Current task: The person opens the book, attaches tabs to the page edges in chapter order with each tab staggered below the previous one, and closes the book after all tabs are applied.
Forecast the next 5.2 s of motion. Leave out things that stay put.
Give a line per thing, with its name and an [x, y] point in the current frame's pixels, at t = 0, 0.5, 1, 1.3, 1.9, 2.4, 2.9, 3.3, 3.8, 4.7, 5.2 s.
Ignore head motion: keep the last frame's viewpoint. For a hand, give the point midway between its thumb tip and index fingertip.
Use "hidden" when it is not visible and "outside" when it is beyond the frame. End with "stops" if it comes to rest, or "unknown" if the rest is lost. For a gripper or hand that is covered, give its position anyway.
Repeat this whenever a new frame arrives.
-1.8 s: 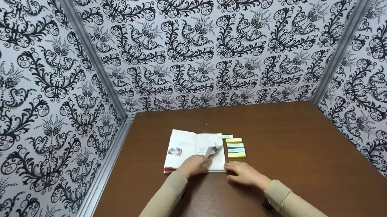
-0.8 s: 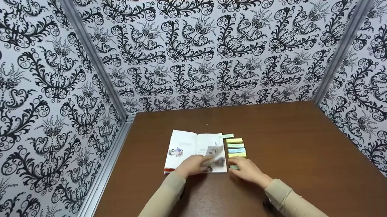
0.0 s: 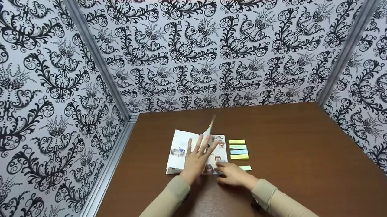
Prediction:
left hand: [212, 153] [200, 148] [204, 159] [201, 160] [200, 160] [200, 161] [191, 162] [185, 165] [182, 165] [182, 164] [188, 164]
right hand: [218, 175] [218, 175] [217, 176] [218, 176] [217, 176] [210, 174] [209, 175] [203, 171] [196, 166] [199, 159] [198, 160]

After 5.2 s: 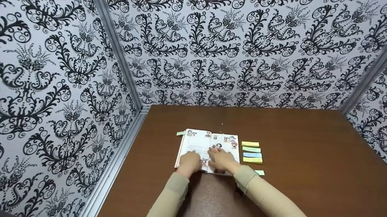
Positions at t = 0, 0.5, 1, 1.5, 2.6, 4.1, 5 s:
yellow sticky tab pad: [250, 144] [250, 144] [250, 144] [250, 144] [250, 144] [250, 144] [259, 144]
left hand: [199, 162] [206, 160] [206, 160] [205, 160] [204, 160] [205, 160] [210, 158]
right hand: [210, 158] [210, 156] [207, 152] [208, 144] [207, 155] [257, 144] [265, 146]

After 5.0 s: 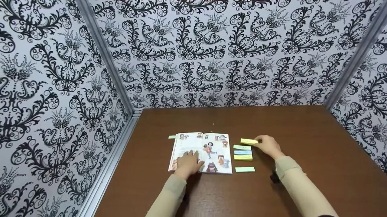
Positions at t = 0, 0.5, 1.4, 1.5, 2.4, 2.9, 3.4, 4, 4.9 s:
yellow sticky tab pad: [249, 142] [244, 144] [236, 147] [236, 147] [246, 171] [247, 175] stops
single yellow sticky tab: hidden hidden hidden hidden [249, 143] [248, 144] [242, 141] [236, 140] [234, 142]
left hand: [202, 158] [223, 151] [230, 151] [229, 152] [238, 175] [238, 179] [232, 169] [224, 156] [227, 150]
right hand: [255, 144] [251, 146] [243, 149] [244, 149] [256, 146] [254, 148] [248, 145] [242, 143] [239, 144]

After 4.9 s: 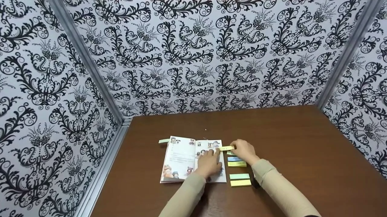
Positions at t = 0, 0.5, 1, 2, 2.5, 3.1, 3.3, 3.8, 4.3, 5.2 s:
left hand: [220, 157] [221, 158] [221, 158] [225, 154] [225, 158] [223, 158] [222, 162] [218, 177] [210, 183] [209, 176]
right hand: [232, 150] [232, 151] [236, 151] [222, 187] [222, 189] [222, 188] [222, 188] [222, 188] [226, 189] [229, 190]

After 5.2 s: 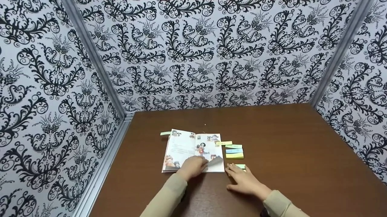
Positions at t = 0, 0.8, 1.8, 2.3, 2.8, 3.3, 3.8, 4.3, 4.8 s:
single yellow sticky tab: [224, 143] [224, 143] [224, 143] [222, 136] [184, 123] [170, 131] [165, 144] stops
left hand: [208, 166] [209, 170] [209, 163] [205, 151] [206, 154] [202, 160] [197, 158] stops
right hand: [227, 179] [226, 181] [225, 180] [223, 179] [216, 176] unknown

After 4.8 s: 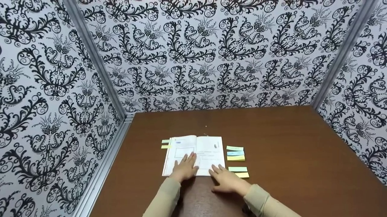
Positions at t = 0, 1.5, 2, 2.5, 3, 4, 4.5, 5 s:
right hand: [211, 181] [196, 159] [196, 156] [196, 148] [195, 147] [193, 162] [193, 167] [194, 175]

